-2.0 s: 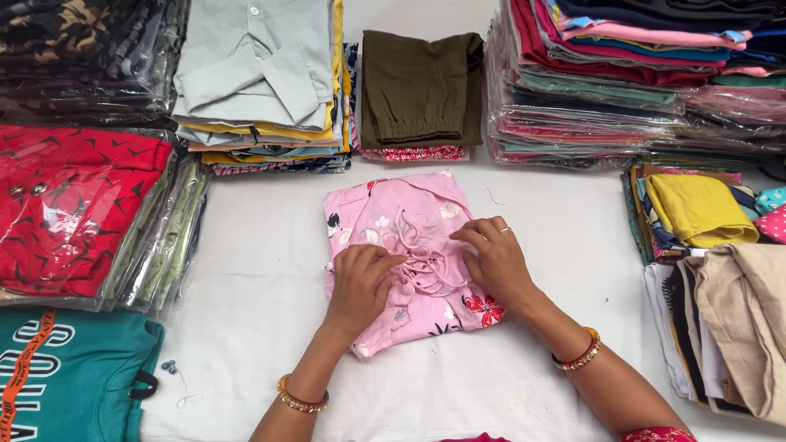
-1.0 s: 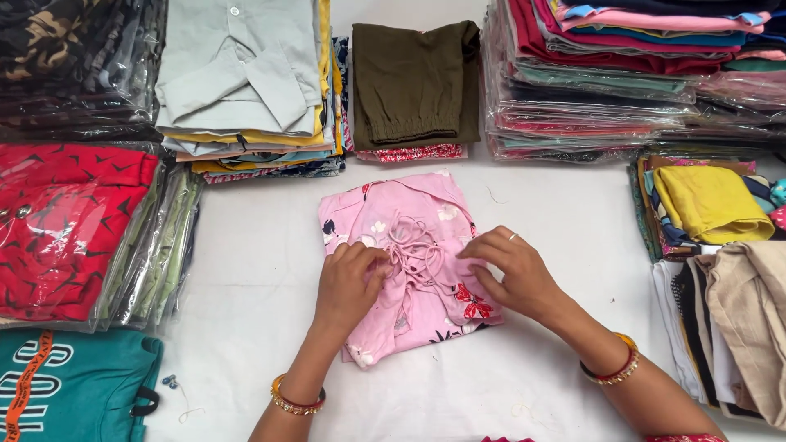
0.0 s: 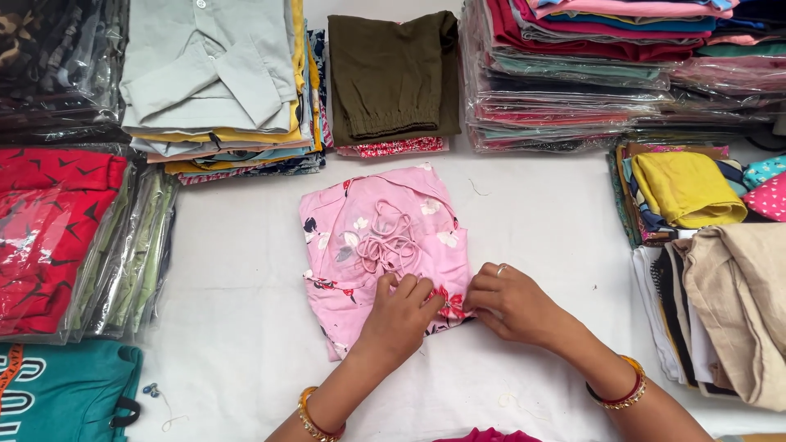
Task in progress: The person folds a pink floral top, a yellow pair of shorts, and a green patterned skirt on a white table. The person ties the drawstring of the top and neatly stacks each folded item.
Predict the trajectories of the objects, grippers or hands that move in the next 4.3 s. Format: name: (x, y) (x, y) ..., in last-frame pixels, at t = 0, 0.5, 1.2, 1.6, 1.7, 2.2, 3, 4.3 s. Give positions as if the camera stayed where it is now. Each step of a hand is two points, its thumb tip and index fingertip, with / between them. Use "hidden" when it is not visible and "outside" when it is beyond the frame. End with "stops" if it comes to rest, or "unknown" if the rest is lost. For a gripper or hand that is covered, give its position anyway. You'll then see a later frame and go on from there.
pink floral top: (386, 255) (387, 266) (387, 270) (391, 265) (390, 265) (387, 259) (381, 259) (397, 269)
left hand: (423, 310)/(440, 298) (428, 260)/(439, 238) (343, 246)/(351, 227) (308, 258)/(310, 242) (310, 262)/(311, 244) (321, 259)/(330, 244) (324, 294)/(343, 290) (380, 229)/(364, 193)
right hand: (476, 313)/(471, 308) (467, 303)/(458, 293) (453, 306)/(439, 283) (361, 296)/(348, 282) (362, 294)/(348, 282) (375, 289)/(362, 277) (383, 286)/(383, 279) (399, 221)/(397, 182)

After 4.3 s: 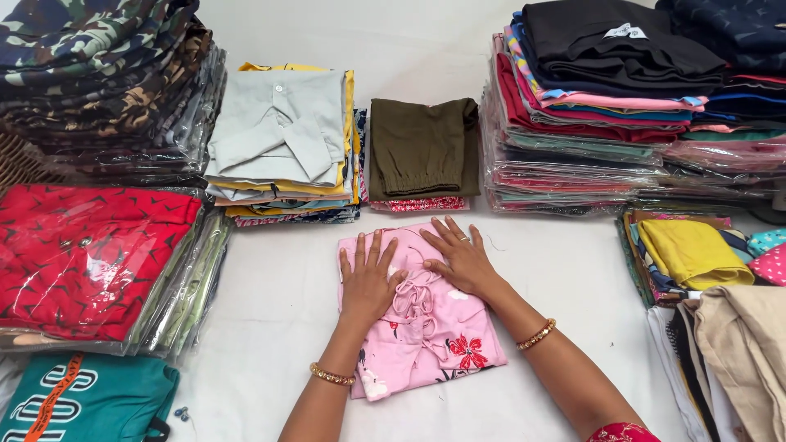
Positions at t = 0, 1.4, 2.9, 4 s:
left hand: (405, 271)/(393, 239) (436, 302)/(430, 263) (354, 279)/(334, 253) (381, 336)/(363, 272)
right hand: (423, 265)/(422, 231) (428, 266)/(425, 239) (461, 265)/(463, 230) (469, 319)/(455, 257)

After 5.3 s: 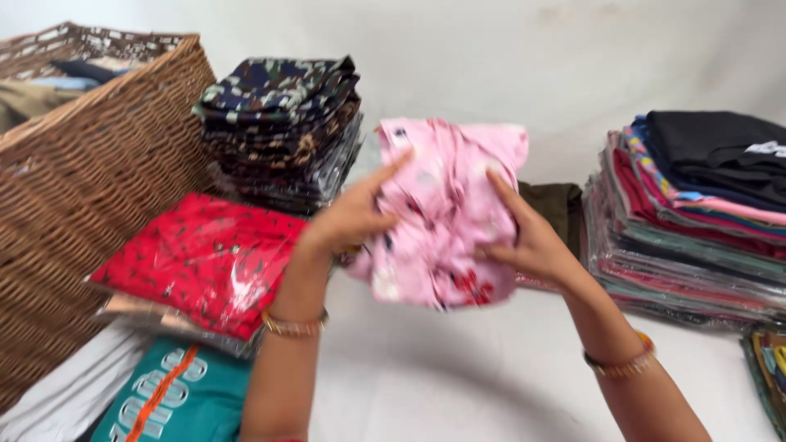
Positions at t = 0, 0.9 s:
pink floral top: (445, 211) (410, 182)
left hand: (393, 224)/(408, 155) (350, 194)/(354, 160)
right hand: (479, 253)/(491, 173) (440, 205)/(465, 164)

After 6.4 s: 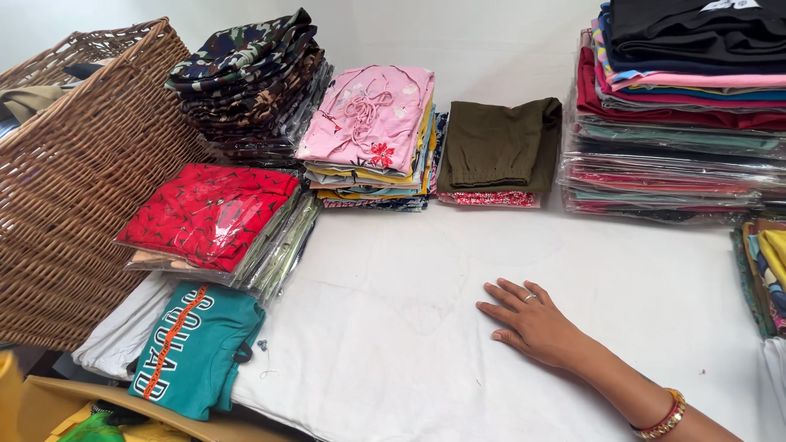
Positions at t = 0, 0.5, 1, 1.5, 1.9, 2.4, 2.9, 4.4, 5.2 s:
yellow pants: hidden (379, 225) (495, 170) (438, 118) (472, 268) (478, 278) (475, 279) (441, 277) (462, 257)
right hand: (492, 337)/(478, 304) (495, 335)/(484, 301) (497, 330)/(487, 299) (540, 275)/(545, 242) (649, 228)/(657, 199) (573, 271)/(550, 235) (579, 274)/(565, 266) (615, 221)/(627, 213) (631, 219)/(647, 192)

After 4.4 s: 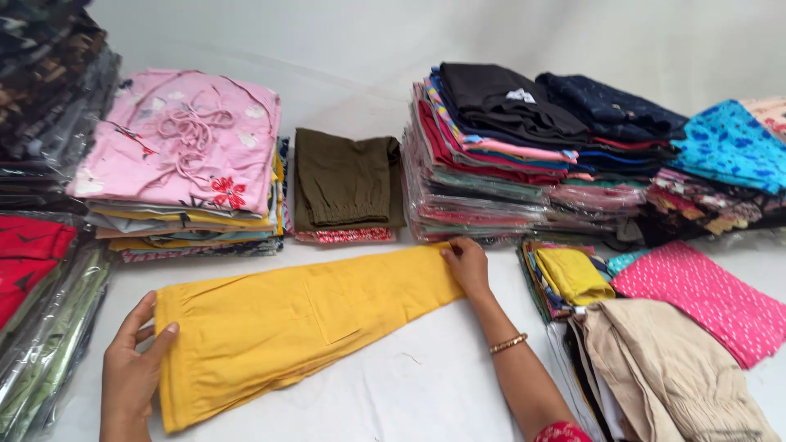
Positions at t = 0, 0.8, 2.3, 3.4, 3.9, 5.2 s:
yellow pants: (301, 322) (332, 297) (316, 329) (304, 330) (304, 329) (290, 329)
left hand: (176, 325)/(158, 294) (189, 326)/(167, 280) (312, 312)/(328, 305) (389, 316)/(387, 284) (368, 320)/(388, 288) (312, 311)/(299, 274)
right hand: (445, 248)/(451, 241) (463, 249)/(468, 226) (425, 304)/(432, 269) (397, 325)/(402, 282) (394, 325)/(401, 284) (372, 326)/(371, 296)

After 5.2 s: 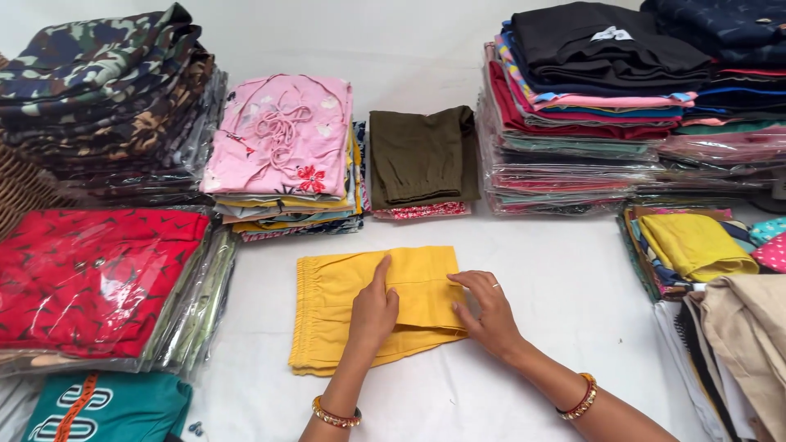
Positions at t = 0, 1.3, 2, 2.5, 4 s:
yellow pants: (378, 307) (373, 303) (408, 306) (416, 303) (416, 307)
left hand: (398, 290)/(385, 257) (391, 272)/(377, 231) (510, 306)/(503, 271) (479, 280)/(478, 251) (502, 296)/(477, 251)
right hand: (453, 306)/(451, 277) (477, 282)/(477, 255) (509, 258)/(512, 237) (529, 245)/(533, 228) (517, 251)/(517, 238)

